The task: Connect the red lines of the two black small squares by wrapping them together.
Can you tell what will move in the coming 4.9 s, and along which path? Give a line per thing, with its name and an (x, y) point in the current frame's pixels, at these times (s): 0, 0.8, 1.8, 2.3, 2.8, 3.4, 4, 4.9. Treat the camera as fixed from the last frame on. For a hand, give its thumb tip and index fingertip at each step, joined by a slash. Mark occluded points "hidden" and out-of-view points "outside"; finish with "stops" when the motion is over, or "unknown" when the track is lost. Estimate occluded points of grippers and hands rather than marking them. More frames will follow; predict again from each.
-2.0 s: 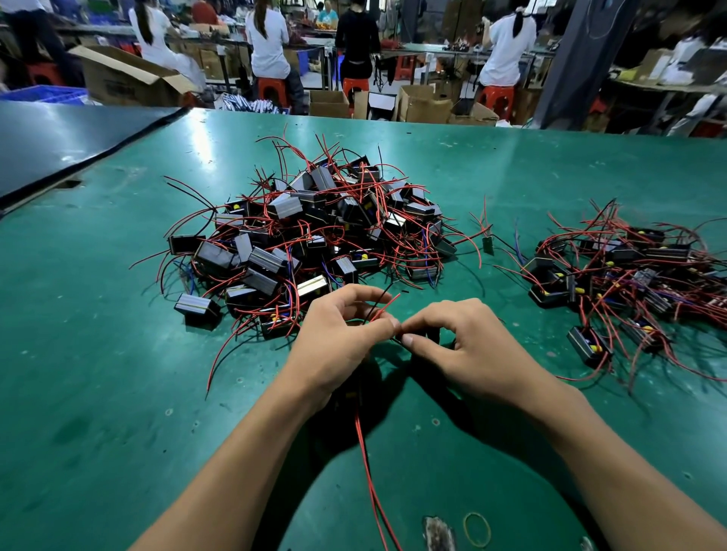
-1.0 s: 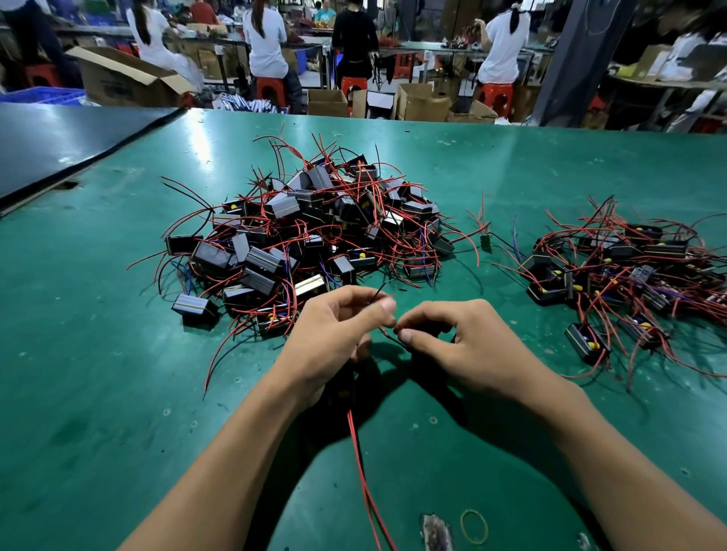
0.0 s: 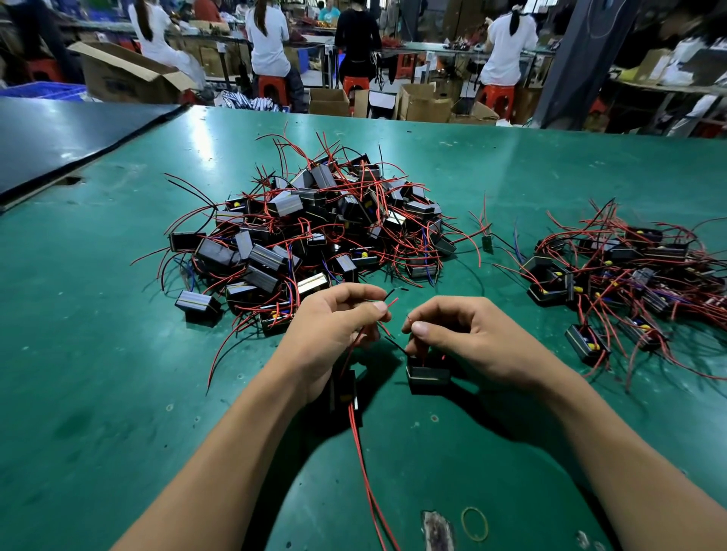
small black box module with red wires: (343, 389) (344, 396) (349, 412) (350, 408) (351, 406) (352, 396) stops
small black box module with red wires: (428, 376) (429, 376) (424, 359) (422, 357) (421, 361) (415, 360) (412, 356) (408, 358)
left hand: (386, 312)/(385, 301) (389, 321)/(386, 305) (398, 333)/(394, 315) (394, 324)/(391, 305) (394, 323)/(393, 298) (403, 313)/(395, 297) stops
right hand: (414, 327)/(407, 329) (411, 331)/(405, 333) (414, 322)/(409, 322) (412, 315)/(419, 296) (411, 318)/(409, 309) (406, 316)/(411, 309) (404, 315)/(414, 310) (407, 318)/(414, 314)

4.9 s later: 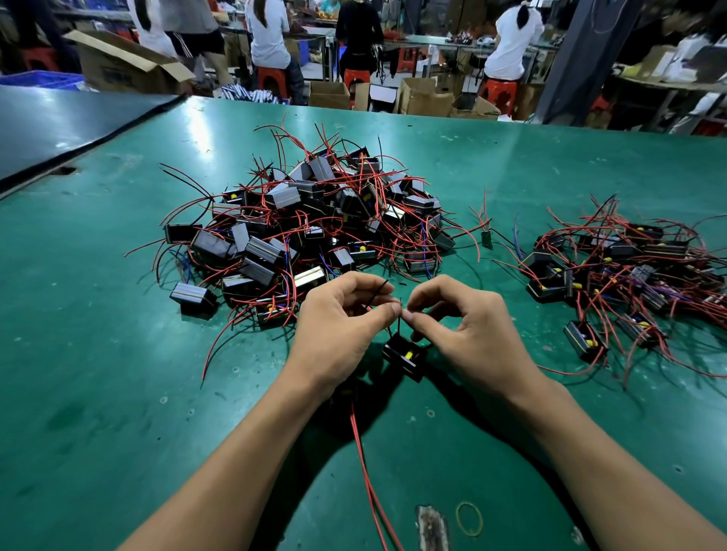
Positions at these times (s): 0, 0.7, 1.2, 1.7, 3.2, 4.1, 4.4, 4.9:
left hand: (400, 309)/(392, 289) (403, 312)/(393, 292) (405, 315)/(394, 296) (402, 313)/(389, 295) (402, 305)/(393, 289) (397, 315)/(396, 304) (399, 314)/(398, 311) (389, 290)/(399, 289)

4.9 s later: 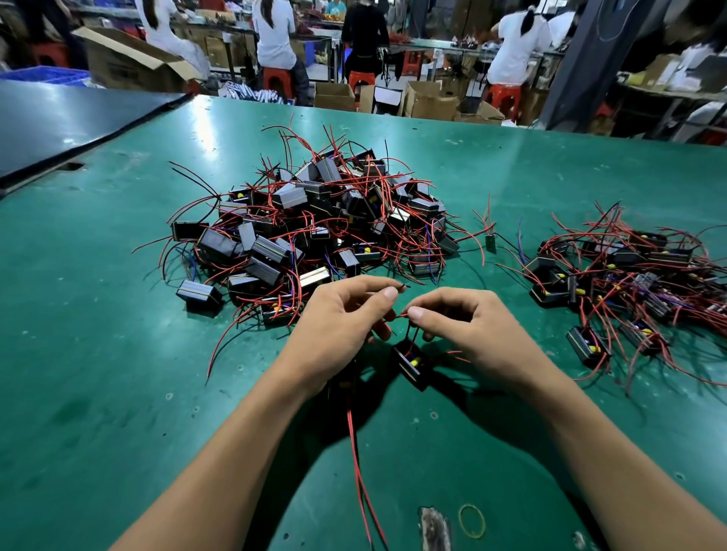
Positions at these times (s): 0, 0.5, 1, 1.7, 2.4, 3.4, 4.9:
small black box module with red wires: (344, 383) (340, 392) (338, 393) (343, 389) (339, 383) (335, 387) (333, 393)
left hand: (394, 292)/(404, 291) (392, 303)/(409, 298) (398, 308)/(408, 304) (407, 314)/(411, 306) (399, 327)/(402, 307) (403, 317)/(404, 310) (404, 315)/(408, 311)

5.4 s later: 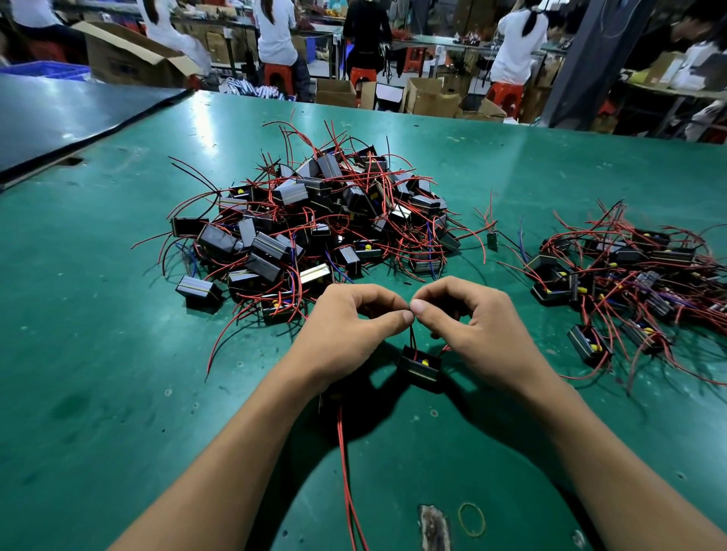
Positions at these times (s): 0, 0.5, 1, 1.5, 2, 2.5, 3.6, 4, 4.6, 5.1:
left hand: (410, 314)/(408, 316) (403, 310)/(407, 311) (405, 312)/(409, 310) (407, 315)/(409, 319) (403, 311)/(407, 316) (404, 310)/(407, 314) (409, 318)/(404, 305) (407, 319)/(404, 304) (406, 320)/(403, 303) (410, 306)/(404, 296)

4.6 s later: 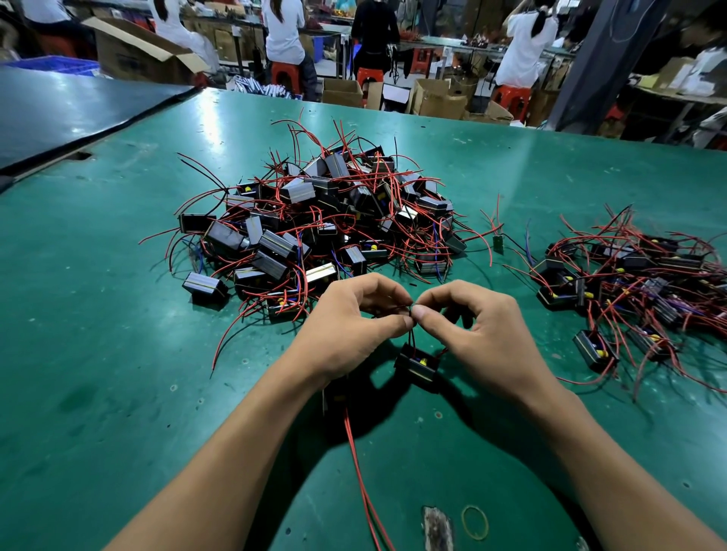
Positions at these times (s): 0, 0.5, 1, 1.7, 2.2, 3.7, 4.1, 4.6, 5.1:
left hand: (412, 321)/(409, 304) (417, 307)/(410, 298) (414, 315)/(406, 298) (414, 323)/(406, 302) (412, 324)/(410, 310) (408, 321)/(403, 313) (408, 318)/(404, 312) (415, 327)/(412, 317) (411, 327)/(408, 319)
right hand: (415, 311)/(416, 313) (416, 307)/(416, 311) (416, 309)/(416, 310) (417, 309)/(417, 315) (418, 309)/(418, 315) (414, 313)/(414, 319) (406, 318)/(413, 320) (416, 304)/(421, 328) (417, 307)/(420, 323)

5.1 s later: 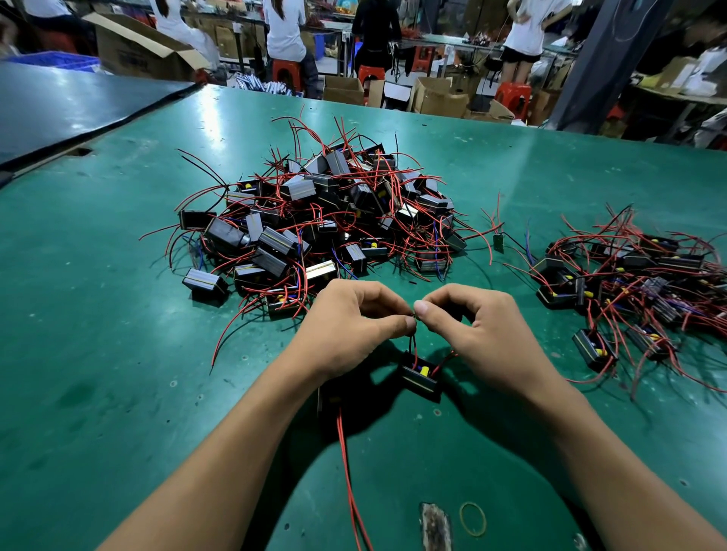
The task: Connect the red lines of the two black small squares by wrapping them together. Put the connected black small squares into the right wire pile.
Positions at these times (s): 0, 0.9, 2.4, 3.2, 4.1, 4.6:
small black box module with red wires: (331, 395) (332, 395) (333, 399) (334, 395) (351, 370) (428, 353)
small black box module with red wires: (421, 376) (414, 372) (412, 367) (411, 365) (420, 352) (492, 341)
left hand: (410, 324)/(408, 317) (407, 318)/(410, 314) (411, 315)/(413, 313) (411, 314)/(411, 311) (396, 293)/(398, 287) (404, 312)/(414, 316)
right hand: (417, 305)/(420, 321) (416, 314)/(416, 304) (417, 308)/(424, 319) (421, 309)/(425, 309) (434, 299)/(438, 316) (493, 262)/(499, 266)

